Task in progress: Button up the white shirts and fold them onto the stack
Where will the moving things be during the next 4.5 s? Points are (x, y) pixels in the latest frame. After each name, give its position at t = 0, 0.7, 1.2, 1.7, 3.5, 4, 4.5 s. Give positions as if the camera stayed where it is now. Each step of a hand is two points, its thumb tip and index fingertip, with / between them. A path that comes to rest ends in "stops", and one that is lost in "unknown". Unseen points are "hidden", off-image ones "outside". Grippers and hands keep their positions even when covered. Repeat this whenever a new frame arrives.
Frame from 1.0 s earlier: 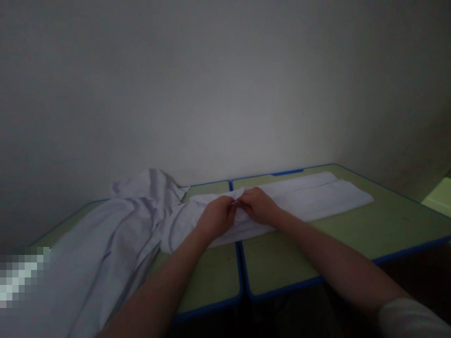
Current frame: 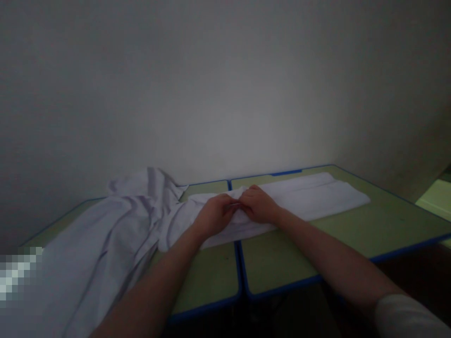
white button-up shirt: (269, 205) (274, 204) (263, 196) (265, 196) (250, 200) (263, 193) (264, 192)
left hand: (238, 206)/(240, 204) (238, 189)/(240, 181) (219, 202)/(216, 186) (218, 203)/(217, 204) unknown
right hand: (240, 207)/(243, 208) (233, 207)/(238, 185) (299, 150)/(297, 138) (336, 132)/(338, 131) (350, 170)/(350, 169) (353, 149)/(355, 145) (344, 172)/(345, 167)

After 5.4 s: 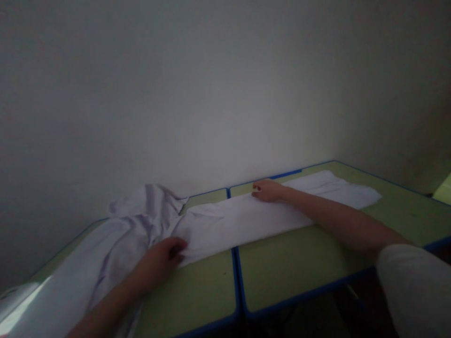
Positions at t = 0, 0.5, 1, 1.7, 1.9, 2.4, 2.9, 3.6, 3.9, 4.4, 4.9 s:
white button-up shirt: (264, 214) (264, 209) (263, 210) (307, 202) (299, 211) (258, 221) (247, 210) (249, 233) (257, 240) (270, 211) (263, 219)
left hand: (179, 254)/(184, 247) (228, 257)/(235, 230) (260, 203)/(255, 195) (352, 153)/(349, 154) (343, 141)/(347, 138) (238, 159)/(241, 159) (203, 204)/(211, 203) (222, 309)/(235, 271) (219, 286)/(239, 272) (208, 148)/(215, 135) (222, 180)/(220, 182)
right hand: (254, 196)/(255, 191) (339, 207)/(330, 191) (350, 189)/(354, 189) (378, 183)/(371, 180) (401, 167)/(400, 161) (255, 195)/(250, 188) (220, 251)/(219, 253) (309, 276)/(287, 250) (312, 260)/(298, 255) (275, 117)/(278, 109) (265, 165)/(266, 163)

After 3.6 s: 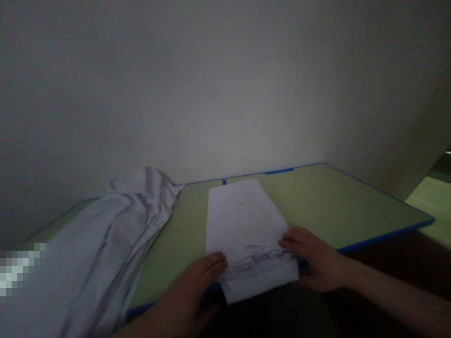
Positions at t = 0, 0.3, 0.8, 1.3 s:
white button-up shirt: (245, 230) (254, 233) (268, 207) (258, 223)
left hand: (211, 306)/(228, 266) (213, 275)/(234, 262) (219, 144)/(226, 136) (222, 182)/(219, 184)
right hand: (300, 275)/(280, 249) (303, 256)/(290, 250) (278, 126)/(280, 122) (264, 170)/(265, 169)

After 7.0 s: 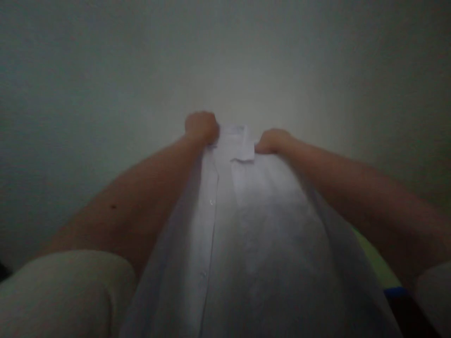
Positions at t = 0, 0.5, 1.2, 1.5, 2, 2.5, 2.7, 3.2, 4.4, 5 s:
white button-up shirt: (243, 249) (243, 251) (251, 261) (254, 256) (254, 247) (256, 241) (256, 242) (256, 240) (255, 238) (254, 237)
left hand: (218, 127)/(207, 126) (224, 186)/(218, 189) (230, 252)/(230, 236) (232, 229)/(228, 224) (233, 194)/(234, 194) (238, 187)/(238, 186) (238, 187)/(238, 187) (242, 185)/(243, 184) (245, 187)/(246, 180) (244, 184)/(245, 184)
right hand: (249, 150)/(264, 151) (248, 192)/(258, 191) (284, 233)/(278, 213) (269, 212)/(273, 206) (245, 197)/(249, 195) (247, 195)/(249, 194) (248, 189)/(249, 190) (249, 182)/(249, 185) (246, 187)/(247, 187) (245, 184)/(247, 187)

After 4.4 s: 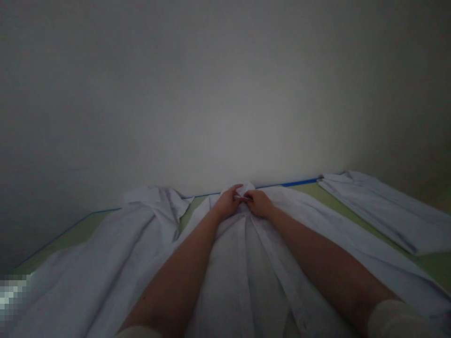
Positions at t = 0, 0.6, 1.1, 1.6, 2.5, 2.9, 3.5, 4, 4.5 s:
white button-up shirt: (257, 268) (256, 267) (254, 267) (255, 266) (259, 265) (259, 270) (262, 267) (265, 266) (266, 265)
left hand: (242, 199)/(244, 191) (242, 197)/(242, 196) (242, 197)/(245, 195) (234, 194)/(237, 190) unknown
right hand: (244, 200)/(244, 199) (242, 196)/(245, 200) (244, 195)/(247, 197) (240, 206)/(242, 202) (251, 213)/(251, 212) (250, 210)/(251, 212) (253, 205)/(253, 206) (251, 208)/(250, 210) (253, 205)/(252, 210)

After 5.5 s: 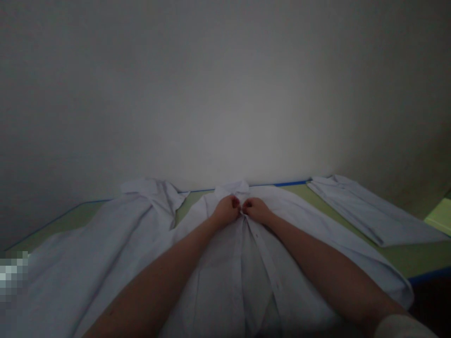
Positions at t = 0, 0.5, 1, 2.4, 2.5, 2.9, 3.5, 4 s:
white button-up shirt: (250, 260) (251, 264) (257, 269) (265, 264) stops
left hand: (238, 210)/(239, 206) (240, 221)/(239, 218) (242, 242)/(238, 241) (255, 232)/(256, 230) (255, 232)/(255, 228) (255, 233)/(252, 229) (256, 232)/(253, 227) (251, 233)/(251, 220)
right hand: (245, 211)/(244, 211) (247, 216)/(242, 213) (253, 244)/(263, 236) (263, 232)/(262, 237) (263, 234)/(262, 238) (263, 230)/(263, 240) (263, 234)/(260, 234) (271, 232)/(263, 230)

